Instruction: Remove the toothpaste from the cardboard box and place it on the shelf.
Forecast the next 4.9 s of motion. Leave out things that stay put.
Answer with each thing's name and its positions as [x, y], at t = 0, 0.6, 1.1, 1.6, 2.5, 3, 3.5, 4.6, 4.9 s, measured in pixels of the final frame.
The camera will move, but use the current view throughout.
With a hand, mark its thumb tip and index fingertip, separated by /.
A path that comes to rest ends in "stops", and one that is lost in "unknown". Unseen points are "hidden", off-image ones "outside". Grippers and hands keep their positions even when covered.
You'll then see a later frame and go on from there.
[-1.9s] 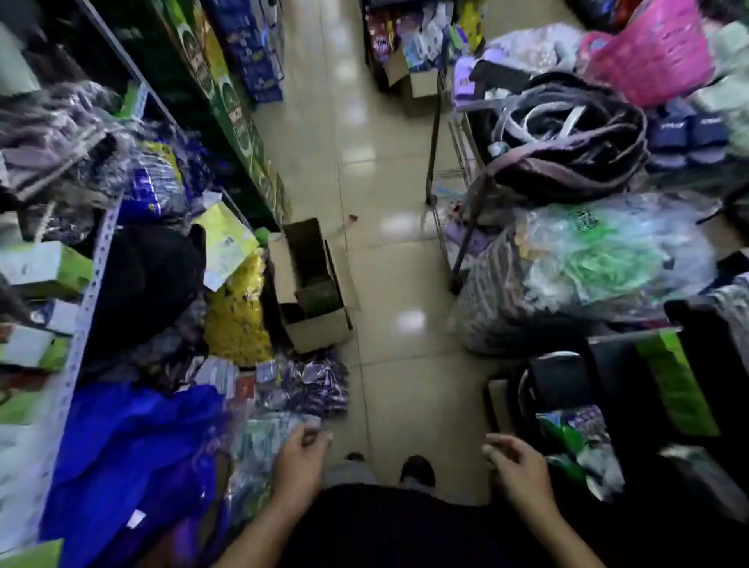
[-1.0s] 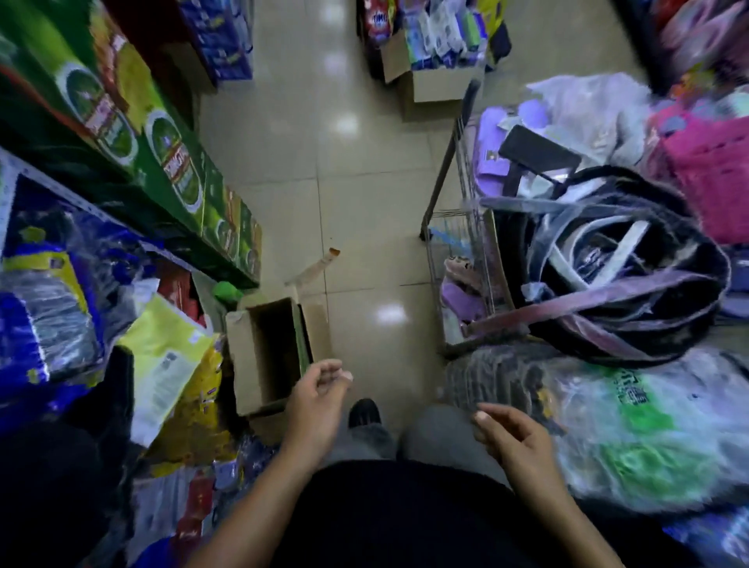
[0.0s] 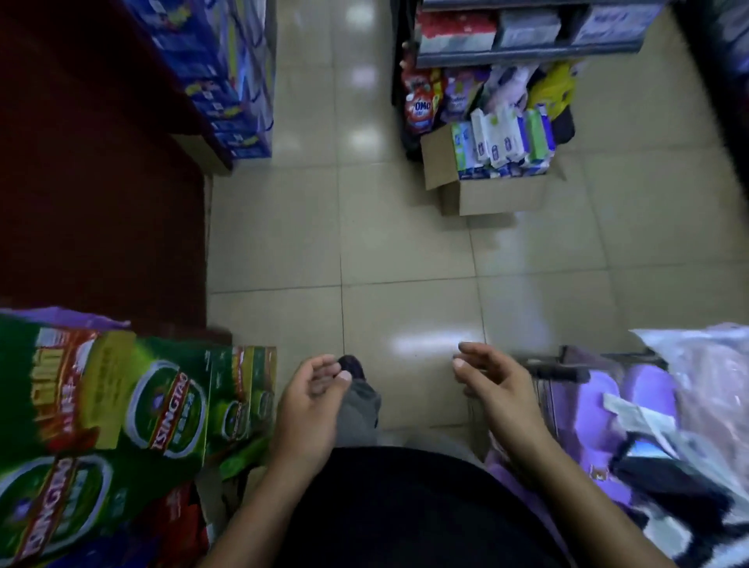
white and purple toothpaste box: [510, 132] [510, 132] [510, 132] [510, 132] [521, 120] [547, 89] [567, 31] outside outside
white and purple toothpaste box: [495, 138] [495, 138] [495, 138] [495, 138] [495, 138] [494, 137] [499, 93] outside outside
left hand: [345, 375]/[340, 361] [491, 129]/[495, 116] [555, 58]/[556, 48] [538, 93]/[530, 93] [523, 157]/[512, 159] [500, 149]/[505, 154] [499, 102]/[497, 103] outside outside
right hand: [455, 366]/[457, 351] [566, 183]/[573, 173] [631, 45]/[633, 41] [565, 73]/[567, 74] [528, 112]/[523, 98] [564, 81]/[555, 83] [582, 37]/[577, 30] outside outside

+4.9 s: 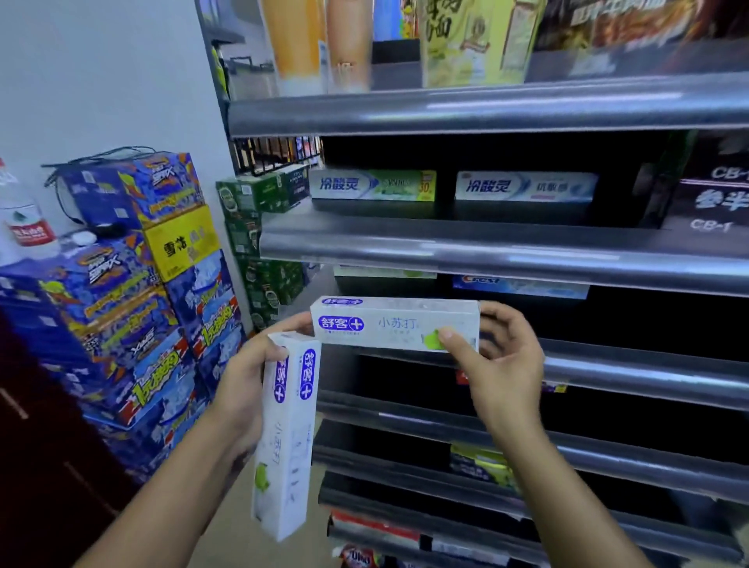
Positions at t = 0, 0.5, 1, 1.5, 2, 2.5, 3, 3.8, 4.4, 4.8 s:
white and purple toothpaste box: [396, 324] [350, 293] [339, 290] [339, 290] [339, 290] [360, 301] [369, 296] stops
white and purple toothpaste box: [287, 433] [276, 381] [302, 365] [350, 313] [370, 277] stops
left hand: [287, 358]/[324, 322] [287, 315]/[314, 297] [264, 300]/[276, 296] [284, 298]/[290, 297] [311, 270]/[316, 274] [319, 286]/[307, 276] [302, 361]/[295, 348] outside outside outside
right hand: [440, 334]/[471, 311] [409, 300]/[437, 284] [401, 338]/[411, 323] [405, 339]/[423, 325] [427, 286]/[433, 279] [425, 294]/[431, 291] [452, 364]/[450, 358] outside outside outside

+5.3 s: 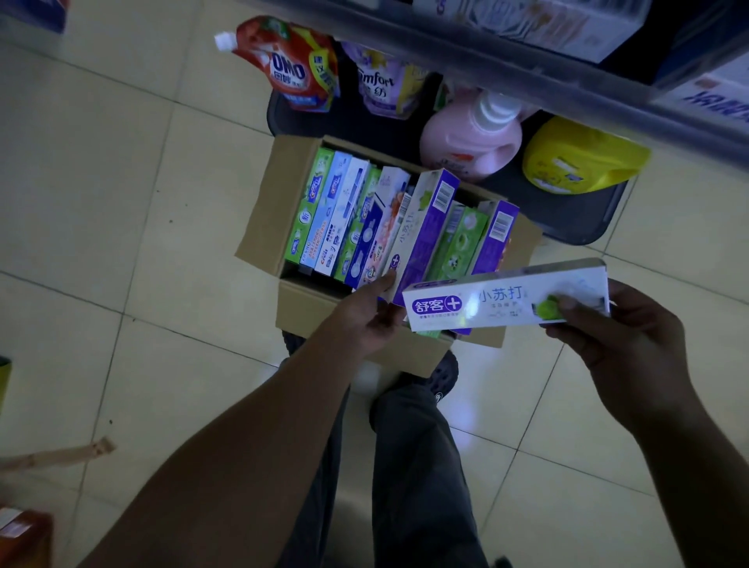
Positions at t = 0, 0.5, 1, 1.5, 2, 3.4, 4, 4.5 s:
white and purple toothpaste box: [507, 297] [674, 282] hidden hidden hidden hidden hidden hidden
white and purple toothpaste box: [418, 235] [356, 278] hidden hidden hidden hidden hidden hidden
left hand: [401, 274]/[404, 289] [323, 308]/[304, 294] unknown
right hand: [569, 305]/[562, 280] outside/[748, 237] unknown

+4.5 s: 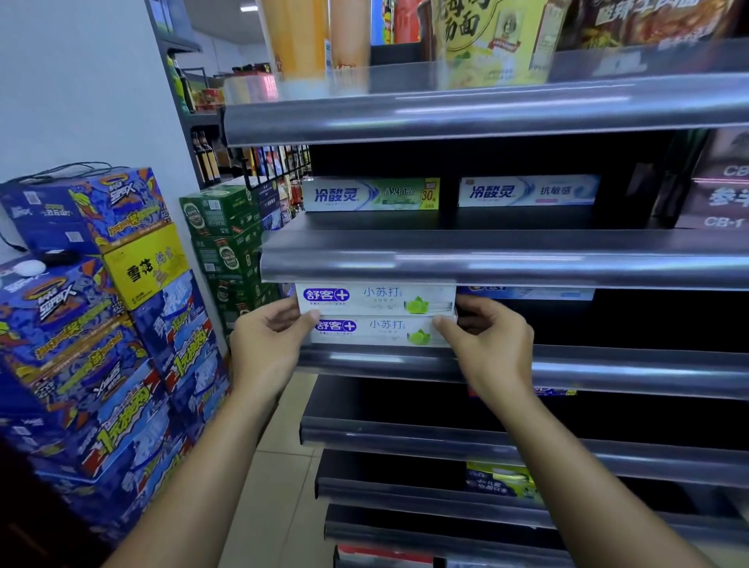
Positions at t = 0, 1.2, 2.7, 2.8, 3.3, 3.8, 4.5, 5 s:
white and purple toothpaste box: [379, 330] hidden hidden hidden hidden hidden hidden [369, 316]
green and blue Crest toothpaste box: outside outside outside outside outside outside outside [655, 562]
left hand: [319, 311]/[310, 297] outside outside outside outside outside outside outside/[528, 533]
right hand: [439, 316]/[449, 297] outside outside outside outside outside outside [693, 566]/[675, 538]

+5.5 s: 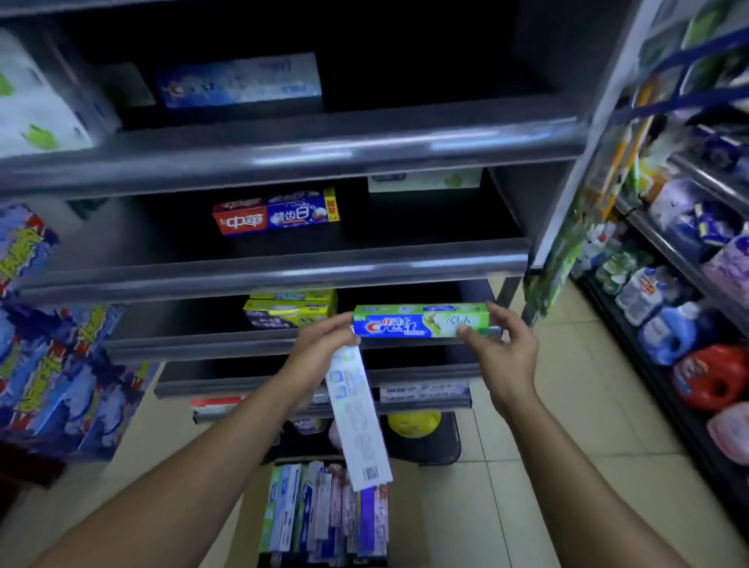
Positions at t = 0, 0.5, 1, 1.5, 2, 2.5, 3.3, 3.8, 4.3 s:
green and blue Crest toothpaste box: [421, 321] [434, 308] [426, 307] stops
white and purple toothpaste box: [358, 416] [393, 386] [386, 357] [384, 322] [406, 297] [463, 342] [423, 244] [439, 221] [440, 226]
left hand: [358, 341]/[366, 318] [391, 322]/[384, 312] [363, 311]/[342, 320] [353, 304]/[361, 318] [331, 320]/[320, 307] [431, 280]/[428, 243] [358, 245]/[347, 233] [385, 232]/[371, 227] [365, 303]/[350, 278]
right hand: [459, 325]/[482, 305] [475, 308]/[487, 295] [418, 343]/[429, 323] [380, 346]/[395, 312] [441, 316]/[457, 283] [447, 296]/[469, 263] [494, 260]/[508, 249] [507, 227]/[502, 223] [472, 276]/[474, 263]

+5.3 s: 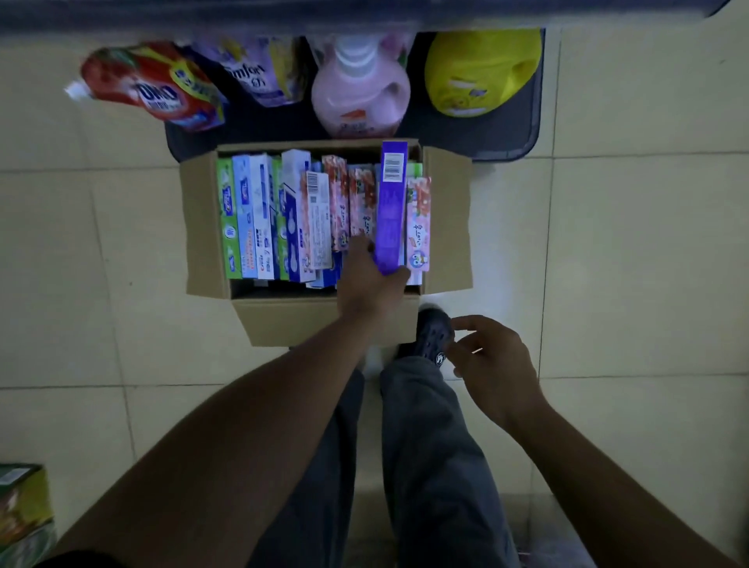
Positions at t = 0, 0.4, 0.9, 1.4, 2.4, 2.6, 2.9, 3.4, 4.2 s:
white and purple toothpaste box: [391, 207] [348, 255] [415, 307] [438, 293] hidden hidden hidden hidden hidden
left hand: [402, 269]/[380, 254] [327, 313]/[334, 289] [321, 279]/[307, 272] [320, 248]/[299, 217] unknown
right hand: [445, 343]/[446, 328] [443, 265]/[451, 245] [463, 298]/[469, 262] [488, 288]/[506, 263] unknown

